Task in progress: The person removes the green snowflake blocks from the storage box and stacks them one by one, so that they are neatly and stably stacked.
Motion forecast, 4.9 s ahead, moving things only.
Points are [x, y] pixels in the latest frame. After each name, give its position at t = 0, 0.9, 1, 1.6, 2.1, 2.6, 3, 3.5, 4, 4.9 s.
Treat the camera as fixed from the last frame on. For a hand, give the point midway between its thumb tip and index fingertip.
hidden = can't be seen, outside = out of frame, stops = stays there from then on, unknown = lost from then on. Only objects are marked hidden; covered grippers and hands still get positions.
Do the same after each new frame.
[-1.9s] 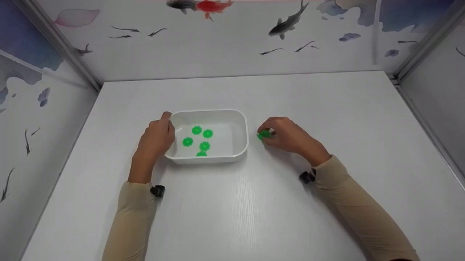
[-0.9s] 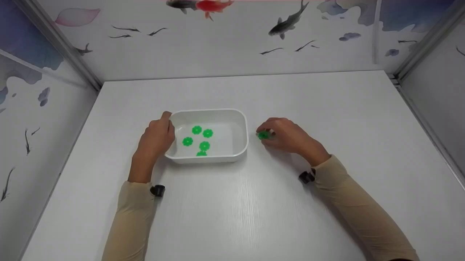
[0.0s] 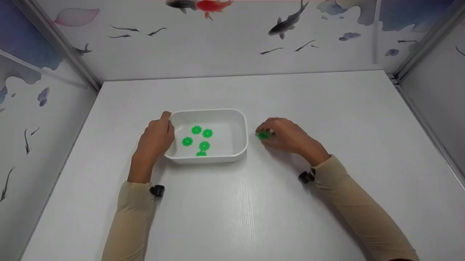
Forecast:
right hand: [264, 138] [260, 127] [260, 125] [257, 117] [251, 117] [245, 117] [236, 117] [225, 121] [216, 128] [206, 140]

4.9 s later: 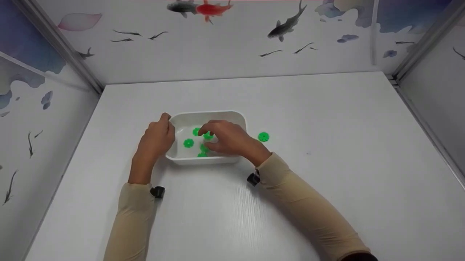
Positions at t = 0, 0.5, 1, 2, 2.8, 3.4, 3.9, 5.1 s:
green snowflake block: [204, 147] [204, 147] [204, 147] [204, 146] [205, 145] [207, 144] [209, 141] [223, 132]
right hand: [207, 141] [208, 145] [206, 147] [206, 149] [206, 149] [208, 148] [210, 144] [225, 137]

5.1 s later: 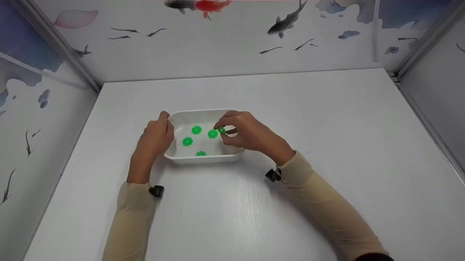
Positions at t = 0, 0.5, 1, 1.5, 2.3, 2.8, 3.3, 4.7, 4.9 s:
green snowflake block: [222, 130] [231, 129] [245, 125] [256, 121] [265, 126] [265, 132] stops
right hand: [224, 135] [233, 134] [245, 130] [257, 126] [264, 129] [265, 135] stops

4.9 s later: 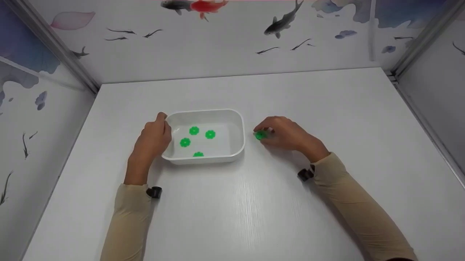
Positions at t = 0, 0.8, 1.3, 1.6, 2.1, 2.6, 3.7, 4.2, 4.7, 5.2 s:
right hand: [262, 137] [257, 127] [250, 123] [246, 121] [232, 122] [213, 129] [211, 135] [211, 136] [211, 136] [211, 140]

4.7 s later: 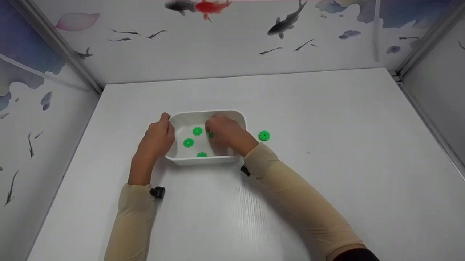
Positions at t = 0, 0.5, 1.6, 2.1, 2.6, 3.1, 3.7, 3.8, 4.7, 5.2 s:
green snowflake block: [211, 135] [211, 138] [214, 131] [220, 130] [231, 130] [246, 128] [263, 127] [264, 127] [266, 132] [266, 133]
right hand: [214, 137] [215, 141] [213, 135] [221, 136] [231, 135] [246, 134] [262, 132] [262, 133] [265, 137] [264, 138]

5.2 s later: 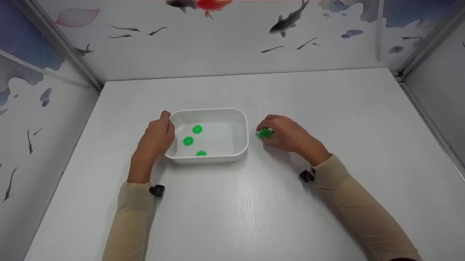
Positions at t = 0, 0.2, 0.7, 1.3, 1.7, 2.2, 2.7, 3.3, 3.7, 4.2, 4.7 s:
right hand: [264, 138] [264, 137] [263, 138] [263, 138] [262, 139] [262, 140] [259, 133] [256, 125] [250, 119] [237, 119] [221, 122]

